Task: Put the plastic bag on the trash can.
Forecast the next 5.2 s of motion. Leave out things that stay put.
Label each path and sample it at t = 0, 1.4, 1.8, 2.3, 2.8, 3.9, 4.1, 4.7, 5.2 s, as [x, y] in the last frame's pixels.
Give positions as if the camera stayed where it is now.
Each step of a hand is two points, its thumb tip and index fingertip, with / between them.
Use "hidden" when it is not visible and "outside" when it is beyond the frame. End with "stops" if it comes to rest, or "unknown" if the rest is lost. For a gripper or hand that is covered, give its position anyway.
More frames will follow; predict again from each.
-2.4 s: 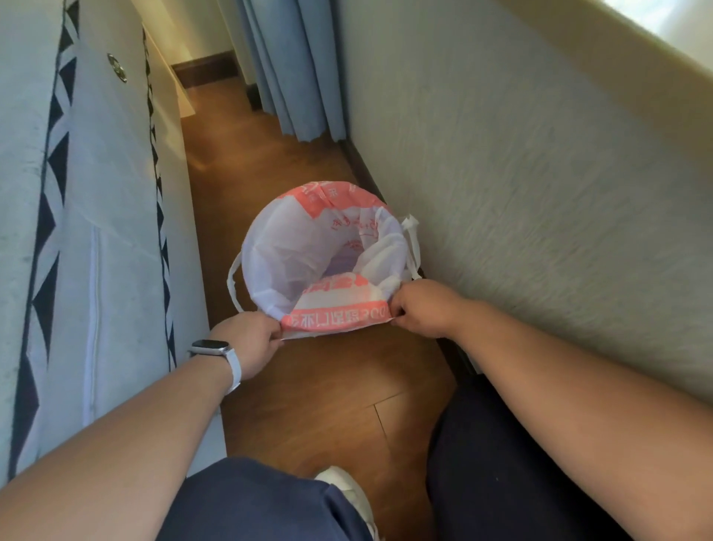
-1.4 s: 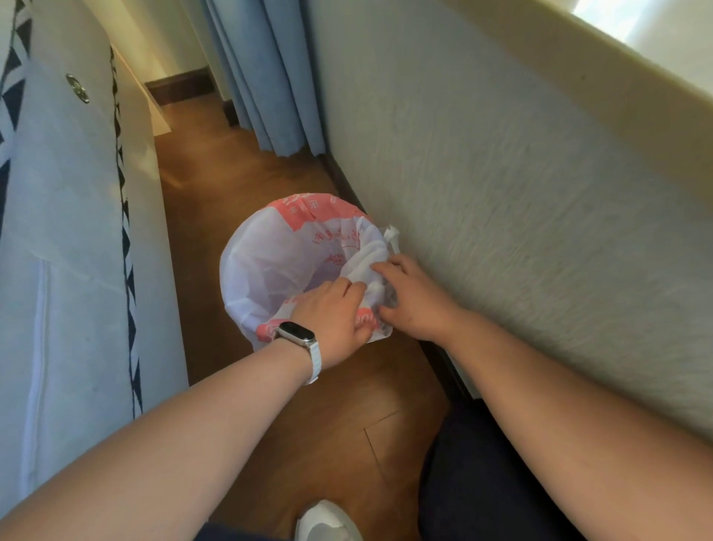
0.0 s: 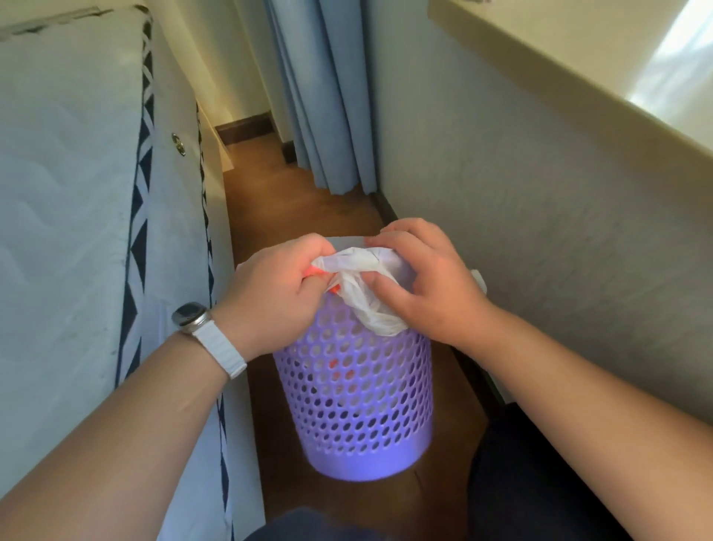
white and red plastic bag: [356, 273] [359, 247] [353, 257] [360, 240] [359, 256] [364, 244] [359, 250] [368, 248] [361, 254]
purple perforated trash can: [354, 370] [343, 352] [341, 355] [352, 335] [353, 344] [353, 353] [349, 356] [353, 349] [351, 347]
left hand: [329, 267]/[336, 269] [349, 249]/[335, 241] [340, 249]/[326, 249] [355, 246]/[343, 235] [329, 233]/[324, 248] [361, 250]/[352, 239] [345, 247]/[343, 251] [359, 252]/[353, 243] [334, 243]/[328, 250]
right hand: [368, 270]/[370, 245] [366, 248]/[377, 246] [368, 254]/[375, 246] [377, 240]/[395, 239] [392, 239]/[398, 231] [379, 246]/[393, 243] [368, 252]/[381, 242] [382, 248]/[394, 246] [396, 248]/[398, 227]

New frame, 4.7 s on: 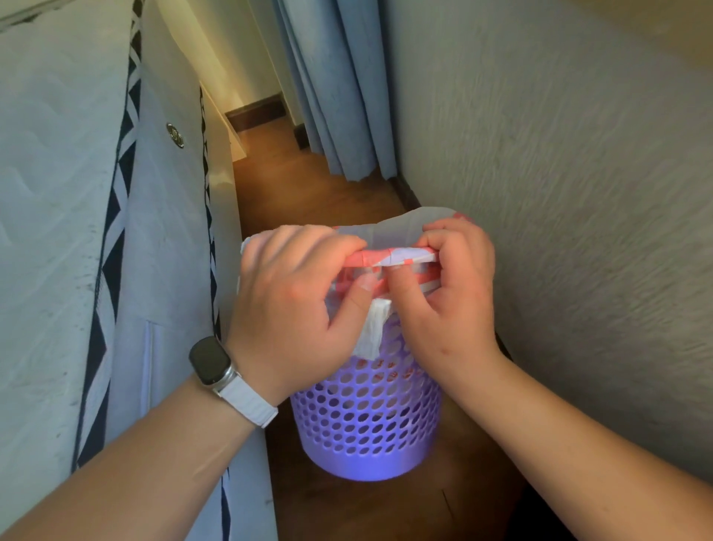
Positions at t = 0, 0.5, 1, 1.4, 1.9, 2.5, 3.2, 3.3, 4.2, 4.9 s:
purple perforated trash can: [365, 377] [363, 373] [373, 374] [366, 374] [380, 378] [366, 362] [360, 369] [358, 367] [360, 370] [368, 378]
left hand: [369, 265]/[361, 251] [336, 255]/[330, 262] [367, 271]/[369, 255] [341, 265]/[338, 266] [376, 275]/[372, 247] [334, 252]/[333, 262] [350, 260]/[334, 273] [345, 259]/[328, 272] [338, 265]/[348, 258] [366, 277]/[379, 253]
right hand: [398, 257]/[414, 252] [417, 256]/[419, 227] [388, 263]/[402, 255] [412, 259]/[418, 224] [403, 258]/[414, 251] [427, 245]/[429, 236] [406, 266]/[420, 229] [412, 261]/[422, 222] [403, 266]/[408, 235] [385, 268]/[402, 265]

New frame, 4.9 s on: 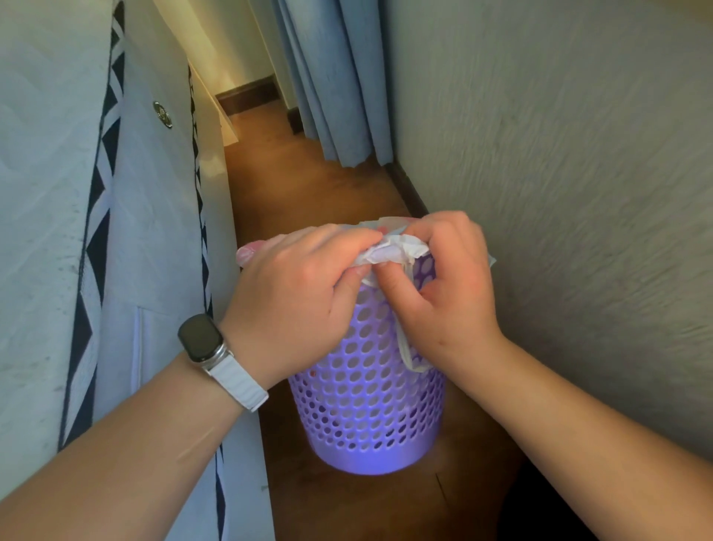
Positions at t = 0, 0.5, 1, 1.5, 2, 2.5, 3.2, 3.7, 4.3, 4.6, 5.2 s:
white and red plastic bag: [384, 248] [380, 234] [379, 234] [373, 233] [371, 237] [388, 230] [366, 239] [379, 243] [372, 233] [369, 238] [374, 234]
purple perforated trash can: [365, 363] [363, 347] [369, 353] [380, 331] [366, 349] [390, 332] [368, 335] [380, 366] [380, 351] [366, 349] [375, 350]
left hand: [364, 260]/[377, 236] [338, 246]/[358, 230] [358, 246]/[356, 237] [340, 235]/[334, 244] [347, 235]/[346, 246] [350, 252]/[351, 214] [326, 229]/[332, 238] [372, 244]/[368, 239] [339, 237]/[339, 233] [356, 242]/[357, 231] [350, 241]/[344, 229]
right hand: [383, 251]/[400, 248] [389, 261]/[382, 257] [403, 260]/[378, 242] [416, 227]/[422, 227] [391, 243]/[400, 225] [429, 225]/[434, 228] [405, 235]/[412, 212] [389, 240]/[406, 238] [419, 228]/[428, 228] [375, 238]/[392, 237] [415, 230]/[421, 230]

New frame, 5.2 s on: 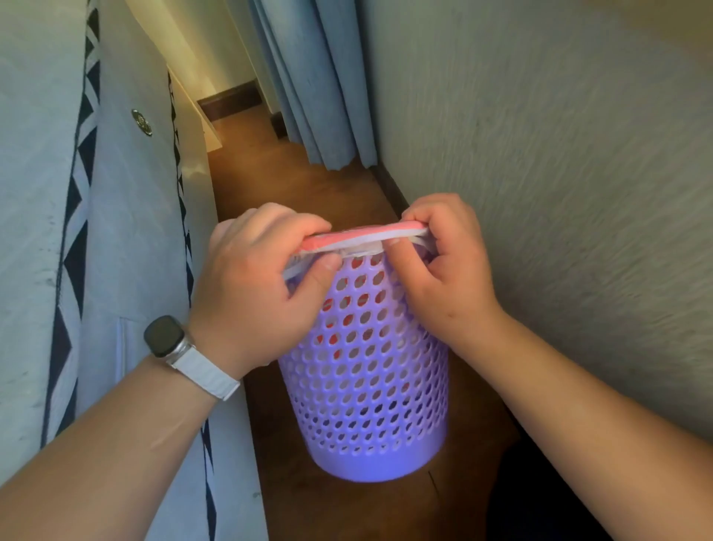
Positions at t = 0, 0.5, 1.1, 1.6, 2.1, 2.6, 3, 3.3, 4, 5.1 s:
white and red plastic bag: [354, 236] [343, 239] [368, 239] [358, 246] [363, 243] [356, 247] [361, 244] [353, 251] [359, 251] [357, 281]
purple perforated trash can: [359, 351] [333, 347] [359, 350] [352, 344] [367, 347] [350, 363] [360, 350] [347, 357] [363, 361] [366, 313]
left hand: [330, 244]/[325, 232] [305, 240]/[310, 245] [355, 258]/[355, 227] [326, 252]/[328, 248] [358, 256]/[347, 235] [315, 232]/[308, 248] [341, 249]/[335, 235] [330, 245]/[323, 252] [347, 264]/[347, 256] [338, 372]/[342, 355]
right hand: [395, 231]/[401, 231] [374, 252]/[379, 219] [367, 246]/[388, 242] [380, 250]/[389, 218] [384, 239]/[405, 240] [377, 248]/[393, 213] [383, 239]/[403, 237] [364, 254]/[380, 240] [365, 256]/[383, 252] [386, 353]/[388, 348]

